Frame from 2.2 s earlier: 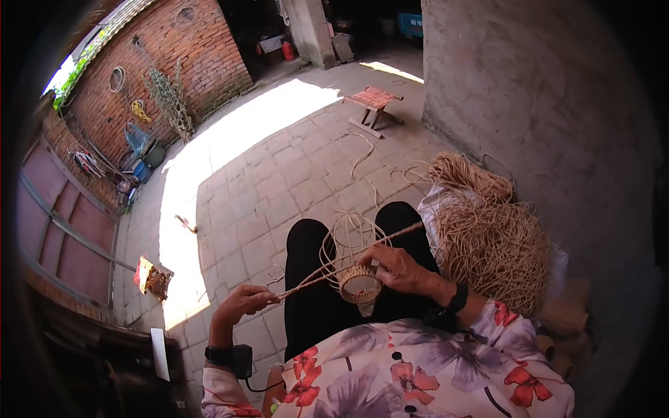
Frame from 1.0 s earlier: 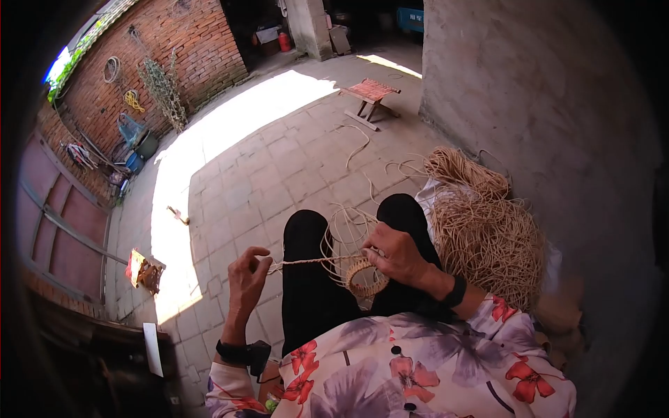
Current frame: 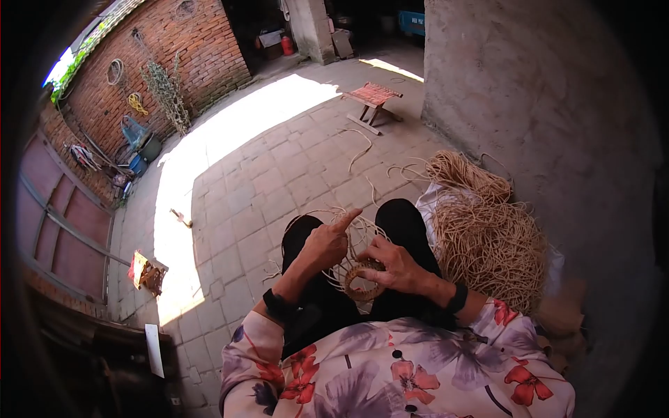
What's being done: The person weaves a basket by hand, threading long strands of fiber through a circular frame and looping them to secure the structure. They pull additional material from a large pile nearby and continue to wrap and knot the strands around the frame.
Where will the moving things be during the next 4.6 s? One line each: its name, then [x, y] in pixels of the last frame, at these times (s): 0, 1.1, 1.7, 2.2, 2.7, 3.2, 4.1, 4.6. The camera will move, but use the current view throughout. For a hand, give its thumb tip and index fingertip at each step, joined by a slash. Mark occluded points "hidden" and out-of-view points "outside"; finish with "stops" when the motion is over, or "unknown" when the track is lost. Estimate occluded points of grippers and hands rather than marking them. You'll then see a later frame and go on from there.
wire basket frame with woven rim: [355, 259] [347, 259] [348, 259] [359, 222] [361, 266] [362, 258] stops
tan fiber strand: [349, 240] [301, 228] [307, 215] [365, 178] [360, 193] [350, 226] [345, 198] [349, 213]
left hand: [341, 239]/[357, 213] [278, 221]/[282, 205] [333, 252]/[328, 223] [369, 241]/[379, 220] [363, 241]/[376, 226] [323, 262]/[337, 253] [336, 210]/[341, 209] [344, 226]/[339, 223]
right hand: [363, 276]/[361, 260] [352, 291]/[343, 268] [352, 291]/[352, 267] [376, 278]/[368, 260] [372, 252]/[369, 249] [380, 241]/[376, 241] [362, 282]/[359, 262] [366, 277]/[358, 259]

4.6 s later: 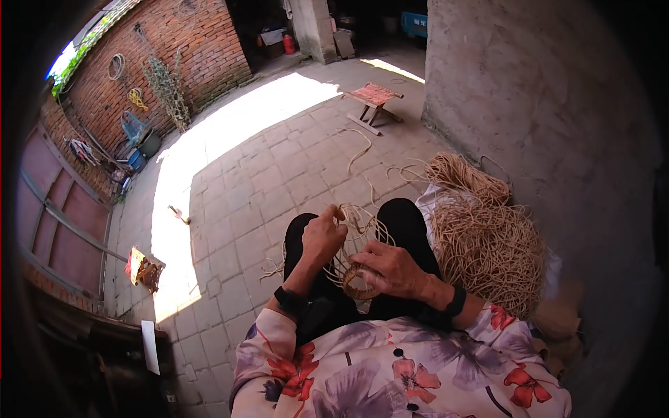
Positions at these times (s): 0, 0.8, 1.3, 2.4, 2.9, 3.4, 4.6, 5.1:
tan fiber strand: [348, 212] [345, 225] [328, 283] [277, 250] [343, 199] [319, 187] [335, 226] [374, 229]
left hand: [342, 225]/[337, 223] [344, 226]/[338, 220] [313, 289]/[317, 283] [256, 257]/[267, 260] [323, 185]/[332, 178] [346, 239]/[344, 209] [327, 272]/[330, 254] [332, 263]/[349, 244]
right hand: [364, 277]/[356, 259] [362, 273]/[355, 256] [361, 281]/[353, 254] [367, 273]/[360, 252] [361, 282]/[356, 254] [354, 280]/[362, 259] [363, 261]/[353, 249] [379, 237]/[380, 229]

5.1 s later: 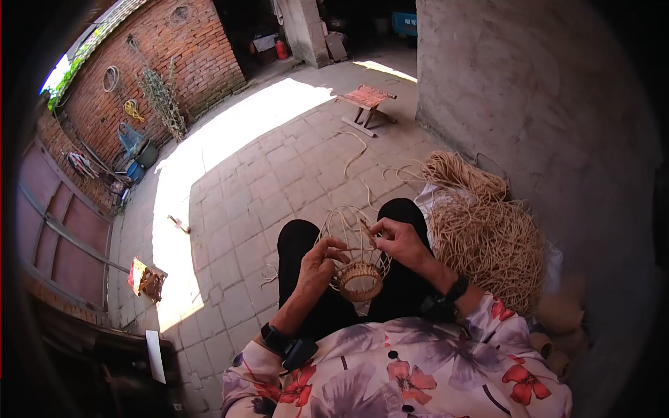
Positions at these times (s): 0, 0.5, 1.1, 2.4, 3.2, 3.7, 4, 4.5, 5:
tan fiber strand: [368, 232] [371, 201] [314, 251] [341, 207] [328, 250] [354, 240] [309, 254] [337, 196] [345, 209]
left hand: [328, 267]/[344, 248] [333, 270]/[350, 253] [303, 272]/[307, 271] [318, 253]/[313, 219] [326, 278]/[329, 269] [348, 259]/[356, 250] [292, 269]/[303, 268] [329, 203]/[337, 200] [341, 244]/[339, 226]
right hand: [374, 240]/[374, 232] [373, 187]/[372, 181] [365, 270]/[357, 257] [351, 284]/[350, 262] [351, 255]/[346, 237] [379, 242]/[376, 237] [373, 243]/[373, 236] [357, 287]/[349, 259] [362, 279]/[354, 259]

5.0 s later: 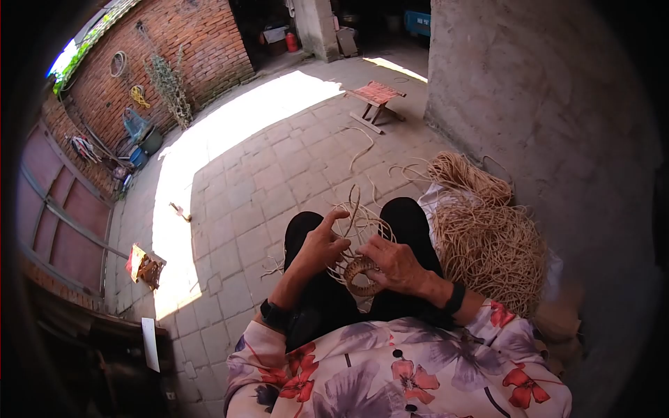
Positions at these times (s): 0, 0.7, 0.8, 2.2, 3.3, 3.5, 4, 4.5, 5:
wire basket frame with woven rim: [358, 257] [354, 252] [355, 252] [357, 255] [356, 254] [354, 253] [354, 253] [346, 251] [329, 234]
tan fiber strand: [354, 204] [298, 288] [298, 288] [297, 249] [315, 216] [328, 240] [312, 292] [308, 237] [308, 237]
left hand: [348, 238]/[346, 220] [244, 304]/[241, 304] [250, 287]/[249, 285] [337, 271]/[342, 260] [334, 266]/[338, 263] [322, 271]/[328, 264] [283, 312]/[289, 314] [298, 202]/[296, 197] [321, 171]/[314, 183]
right hand: [368, 275]/[361, 255] [371, 264]/[363, 244] [373, 255]/[366, 240] [353, 251]/[350, 246] [354, 249]/[349, 245] [360, 241]/[356, 231] [365, 230]/[356, 216] [369, 261]/[357, 251] [453, 228]/[452, 225]

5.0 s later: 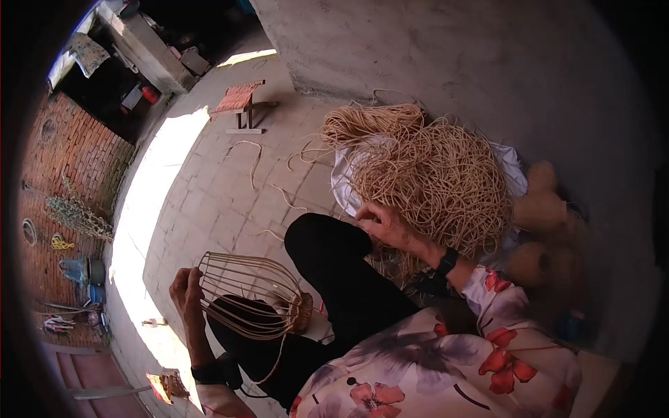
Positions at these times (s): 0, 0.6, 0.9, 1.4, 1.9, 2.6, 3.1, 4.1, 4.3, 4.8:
wire basket frame with woven rim: [254, 296] [261, 285] [276, 299] [284, 307] stops
long tan fiber strand: hidden hidden [382, 186] [362, 347] [238, 304] [249, 319] [218, 279] [279, 328] [282, 321] [288, 327]
left hand: [194, 268]/[200, 277] [252, 285]/[250, 286] [274, 306]/[270, 307] [291, 330]/[270, 305] [135, 338]/[144, 330] [242, 328]/[258, 313] [115, 310]/[122, 296] [285, 343]/[279, 337] [278, 338]/[274, 334] [265, 341]/[257, 338]
right hand: [362, 223]/[360, 219] [377, 228]/[377, 233] [399, 138]/[393, 144] [372, 280]/[341, 271] [349, 280]/[342, 280] [259, 310]/[262, 297] [410, 141]/[412, 136] [352, 149]/[347, 145] [327, 226]/[324, 221] [315, 322]/[313, 315]

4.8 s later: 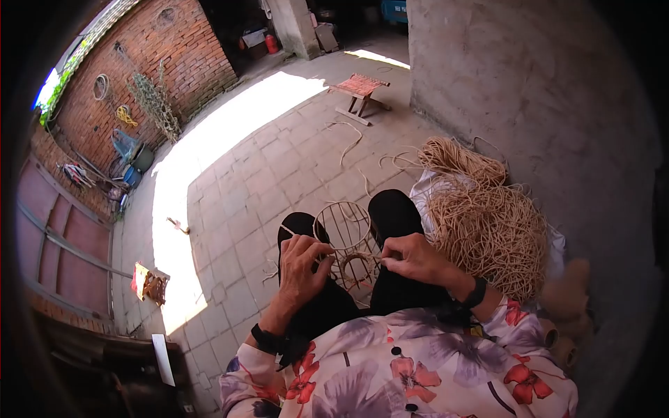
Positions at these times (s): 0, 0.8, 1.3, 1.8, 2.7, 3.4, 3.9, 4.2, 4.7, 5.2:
long tan fiber strand: [361, 256] [356, 257] [353, 256] [325, 253] [338, 234] [349, 246] [333, 244] [317, 238] [332, 230] [331, 245]
left hand: [331, 259]/[329, 251] [339, 260]/[340, 255] [338, 259]/[337, 259] [294, 261]/[292, 262] [334, 253]/[337, 246] [336, 252]/[342, 244] [329, 235]/[335, 226] [317, 256]/[317, 251] [326, 257]/[336, 249] [330, 248]/[336, 239]
right hand: [385, 263]/[386, 257] [371, 261]/[373, 259] [366, 260]/[369, 256] [359, 253]/[365, 248] [338, 231]/[346, 227] [351, 246]/[358, 238] [338, 260]/[337, 252] [326, 238]/[331, 230] [335, 229]/[343, 225] [342, 263]/[339, 263]

